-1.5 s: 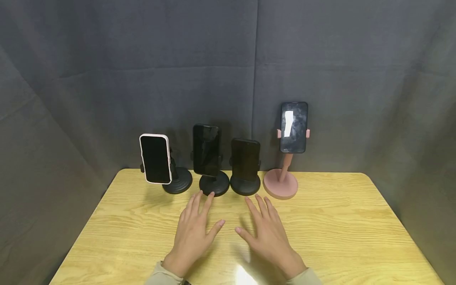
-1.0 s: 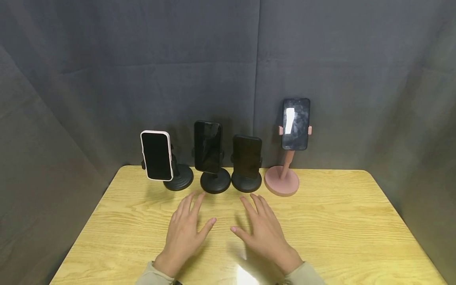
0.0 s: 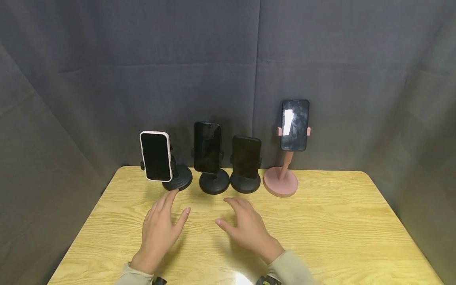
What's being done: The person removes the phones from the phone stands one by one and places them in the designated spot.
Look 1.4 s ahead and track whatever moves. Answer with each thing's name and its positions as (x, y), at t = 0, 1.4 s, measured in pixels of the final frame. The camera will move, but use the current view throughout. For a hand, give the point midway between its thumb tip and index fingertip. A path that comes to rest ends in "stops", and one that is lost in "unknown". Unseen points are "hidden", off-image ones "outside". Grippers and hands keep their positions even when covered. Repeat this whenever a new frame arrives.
left hand: (187, 195) (147, 172)
right hand: (222, 205) (199, 188)

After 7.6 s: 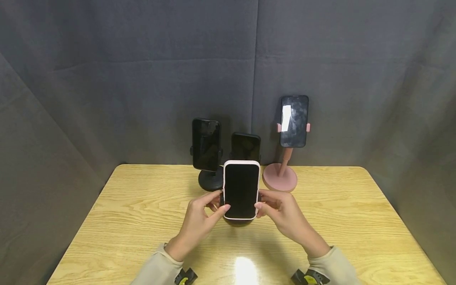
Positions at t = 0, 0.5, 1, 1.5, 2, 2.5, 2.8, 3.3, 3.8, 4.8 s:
right hand: (253, 196) (255, 199) (256, 200) (258, 186) (253, 172) (242, 173) stops

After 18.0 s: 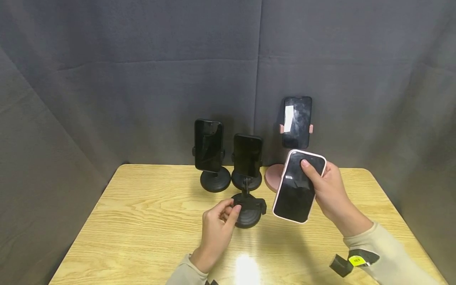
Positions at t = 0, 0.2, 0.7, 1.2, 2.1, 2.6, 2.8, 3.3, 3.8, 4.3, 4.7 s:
phone in pale pink case: (299, 186) (299, 189) (300, 195) (299, 203) (299, 212) (300, 213) (300, 213) (302, 215) (305, 219) (314, 229) (320, 233)
black phone stand with ridged round base: (247, 207) (247, 208) (247, 207) (248, 207) (248, 208) (244, 209) (240, 208) (232, 207) (218, 206) (206, 205) (193, 200)
left hand: (239, 199) (239, 199) (239, 197) (243, 197) (243, 197) (238, 197) (234, 197) (225, 196) (211, 196) (194, 194) (179, 190)
right hand: (297, 162) (297, 164) (297, 170) (295, 179) (293, 186) (296, 188) (297, 188) (297, 191) (299, 194) (306, 203) (312, 205)

